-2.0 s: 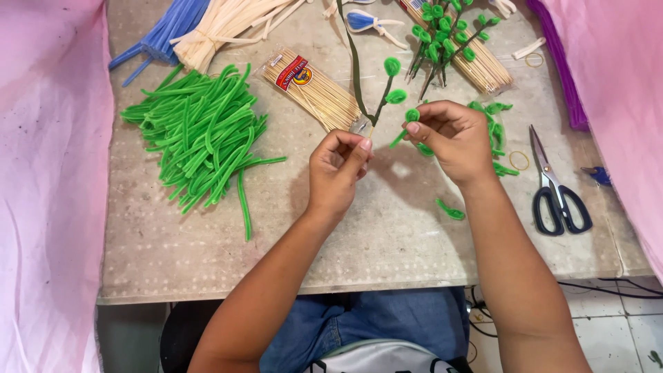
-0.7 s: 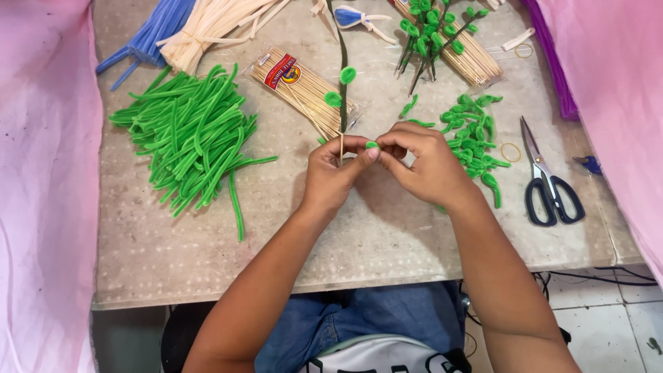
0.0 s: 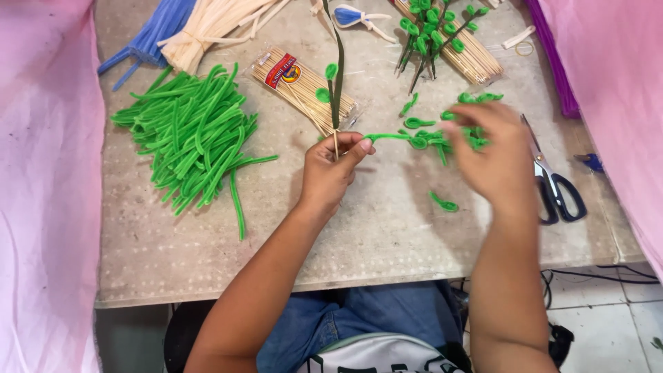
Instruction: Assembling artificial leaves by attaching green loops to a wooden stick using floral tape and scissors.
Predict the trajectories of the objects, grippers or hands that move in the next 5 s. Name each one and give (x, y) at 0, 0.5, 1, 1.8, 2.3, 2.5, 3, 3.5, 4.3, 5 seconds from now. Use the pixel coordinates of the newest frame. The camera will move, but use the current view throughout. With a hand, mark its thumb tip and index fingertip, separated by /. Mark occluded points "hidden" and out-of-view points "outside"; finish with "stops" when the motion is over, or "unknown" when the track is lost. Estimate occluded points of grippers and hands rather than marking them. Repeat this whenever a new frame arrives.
wooden stick stem with green leaves: (335, 124) (322, 123) (319, 123) (334, 127) (332, 126) (336, 128) (359, 133) (344, 130) (384, 137) (331, 125)
green pipe cleaner loop: (381, 137) (373, 125) (369, 122) (381, 137) (381, 138) (383, 140) (395, 157) (385, 150) (414, 110) (434, 119)
scissors with dark handles: (546, 173) (544, 175) (527, 181) (403, 181) (420, 184) (487, 165) (544, 184) stops
dark green floral tape: (340, 52) (344, 57) (341, 63) (337, 61) (335, 63) (333, 58) (341, 66) (338, 60) (358, 75) (372, 86)
left hand: (370, 141)/(366, 139) (359, 137)/(354, 133) (357, 134)/(351, 131) (378, 143)/(372, 141) (377, 143)/(371, 141) (376, 146)/(372, 145) (390, 160)/(385, 155) (381, 150)/(378, 142) (374, 153)/(395, 157) (334, 145)/(362, 157)
right hand: (445, 124)/(446, 109) (532, 194)/(570, 192) (518, 215)/(503, 207) (388, 206)/(393, 202) (400, 204)/(410, 205) (475, 187)/(487, 183) (470, 181)/(467, 166) (387, 160)/(385, 144) (412, 115)/(413, 106) (438, 128)/(433, 121)

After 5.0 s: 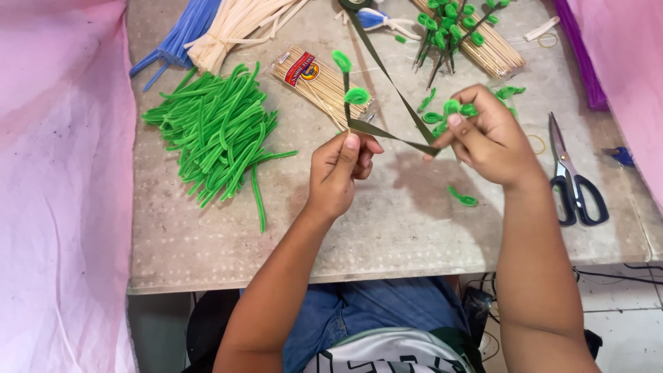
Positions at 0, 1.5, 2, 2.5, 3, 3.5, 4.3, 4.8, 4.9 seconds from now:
wooden stick stem with green leaves: (348, 116) (399, 116) (401, 118) (397, 117) (397, 119) (397, 121) (403, 126) (403, 121) (401, 121)
green pipe cleaner loop: (451, 109) (399, 126) (397, 124) (393, 127) (389, 124) (388, 123) (394, 134) (394, 118) (393, 116)
dark green floral tape: (388, 78) (378, 74) (375, 75) (374, 74) (375, 74) (372, 75) (371, 76) (367, 73) (367, 73)
left hand: (351, 136)/(379, 147) (388, 142)/(407, 126) (390, 144)/(405, 133) (384, 140)/(400, 146) (385, 142)/(399, 152) (385, 139)/(400, 150) (394, 148)/(405, 172) (392, 139)/(386, 132) (391, 140)/(387, 135)
right hand: (455, 118)/(450, 111) (401, 132)/(400, 124) (400, 131)/(406, 127) (387, 143)/(396, 135) (398, 133)/(397, 135) (397, 130)/(394, 128) (409, 139)/(402, 132) (405, 129)/(403, 127) (403, 128)/(401, 126)

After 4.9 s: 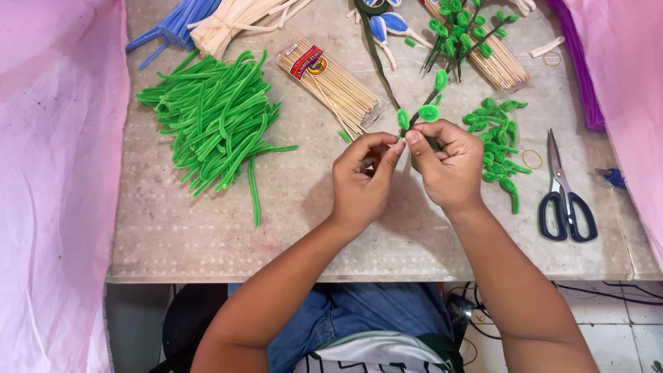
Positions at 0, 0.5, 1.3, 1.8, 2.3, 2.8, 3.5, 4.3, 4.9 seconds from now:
wooden stick stem with green leaves: (410, 124) (403, 121) (401, 118) (410, 120) (405, 121) (414, 124) (422, 123) (392, 114) (390, 118)
green pipe cleaner loop: (403, 119) (401, 118) (406, 124) (410, 123) (414, 123) (414, 121) (429, 129) (388, 101) (394, 110)
left hand: (399, 143)/(395, 138) (390, 142)/(391, 142) (389, 137)/(394, 142) (398, 146)/(400, 145) (390, 140)/(399, 146) (399, 152)/(401, 152) (397, 151)/(399, 151) (381, 137)/(390, 141) (380, 136)/(387, 139)
right hand: (411, 132)/(408, 130) (407, 138)/(401, 133) (401, 134)/(399, 138) (402, 140)/(403, 139) (404, 141)/(403, 139) (401, 139)/(405, 140) (403, 144)/(411, 143) (402, 145)/(400, 134) (399, 139)/(402, 134)

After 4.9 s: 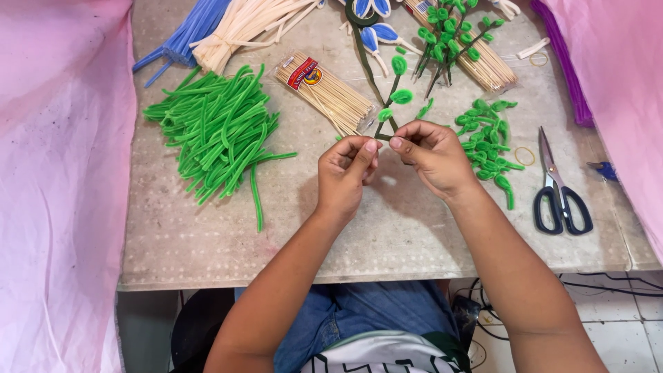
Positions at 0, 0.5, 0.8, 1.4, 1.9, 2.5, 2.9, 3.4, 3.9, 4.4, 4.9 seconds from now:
wooden stick stem with green leaves: (381, 122) (371, 124) (391, 131) (400, 131) (396, 131) (379, 125) (370, 120) (370, 122) (378, 125) (384, 129) (378, 126)
green pipe cleaner loop: (384, 115) (373, 117) (396, 129) (396, 128) (393, 125) (380, 116) (366, 110) (365, 109) (373, 114) (381, 119) (375, 113)
green pipe cleaner loop: hidden hidden hidden hidden hidden hidden (429, 143) (422, 129) (400, 148) (394, 159) (397, 142)
left hand: (372, 139)/(379, 142) (369, 136)/(369, 144) (382, 145)/(380, 155) (384, 151)/(384, 164) (383, 147)/(381, 158) (369, 140)/(377, 144) (360, 138)/(370, 141) (361, 138)/(369, 142) (386, 153)/(382, 154) (387, 154)/(385, 156) (389, 152)/(386, 143)
right hand: (391, 141)/(394, 137) (377, 155)/(385, 134) (398, 133)/(404, 128) (398, 133)/(398, 133) (391, 147)/(379, 133) (396, 139)/(390, 145) (452, 129)/(450, 123) (429, 138)/(428, 128) (404, 152)/(403, 142) (398, 158)/(396, 156) (405, 143)/(407, 130)

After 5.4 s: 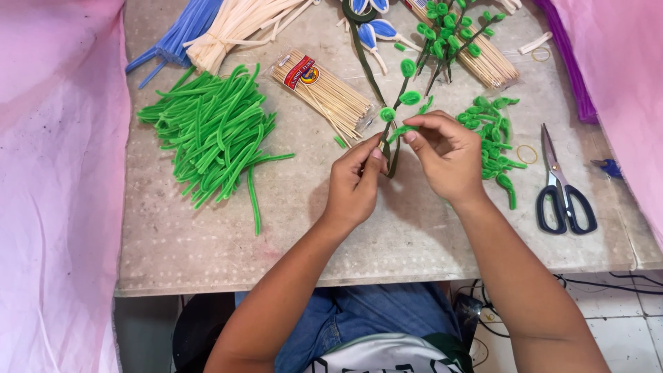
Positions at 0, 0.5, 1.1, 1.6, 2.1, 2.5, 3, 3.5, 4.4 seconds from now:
wooden stick stem with green leaves: (388, 124) (390, 125) (393, 125) (391, 125) (383, 124) (388, 126) (373, 118) (393, 119) (395, 120)
green pipe cleaner loop: (387, 114) (390, 115) (390, 115) (387, 114) (380, 113) (386, 116) (368, 107) (386, 116) (404, 121)
green pipe cleaner loop: (401, 132) (400, 133) (399, 136) (395, 136) (389, 133) (392, 136) (383, 129) (393, 131) (384, 134)
left hand: (375, 149)/(387, 132) (376, 149)/(380, 144) (380, 149)/(385, 143) (379, 146)/(382, 149) (374, 145)/(378, 150) (378, 146)/(381, 151) (367, 141)/(372, 143) (383, 150)/(382, 152) (376, 147)/(386, 158)
right hand: (407, 129)/(407, 118) (404, 136)/(399, 128) (399, 135)/(401, 127) (393, 137)/(396, 128) (380, 146)/(379, 152) (385, 144)/(379, 148) (388, 140)/(383, 144) (391, 136)/(394, 132) (392, 141)/(384, 137)

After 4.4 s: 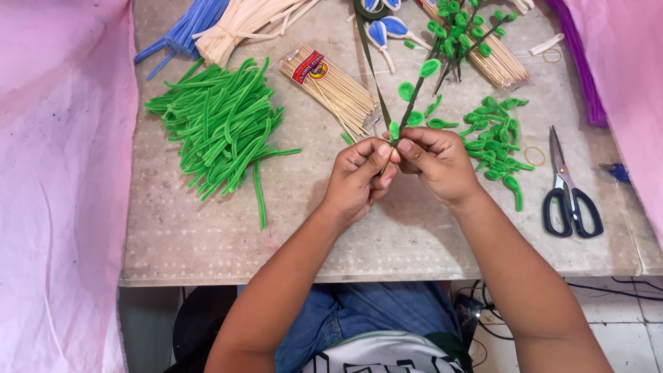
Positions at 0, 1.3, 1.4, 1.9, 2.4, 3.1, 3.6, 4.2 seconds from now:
wooden stick stem with green leaves: (405, 118) (402, 112) (407, 114) (420, 111) (429, 109) (422, 107) (418, 100) (429, 95)
green pipe cleaner loop: (414, 119) (398, 108) (400, 107) (409, 116) (429, 85) (416, 109) (423, 103) (446, 83)
green pipe cleaner loop: (394, 132) (400, 121) (409, 125) (417, 114) (424, 128) (412, 122) (403, 111) (411, 113)
left hand: (386, 144)/(395, 155) (389, 141)/(396, 148) (392, 143)/(399, 153) (398, 148)/(401, 151) (404, 153)/(408, 156) (398, 154)/(406, 165) (394, 146)/(406, 155) (403, 153)/(401, 157)
right hand: (401, 139)/(393, 135) (405, 138)/(393, 143) (402, 145)/(395, 153) (404, 140)/(407, 138) (403, 139)/(408, 146) (404, 150)/(398, 140) (411, 134)/(401, 133) (401, 139)/(408, 141)

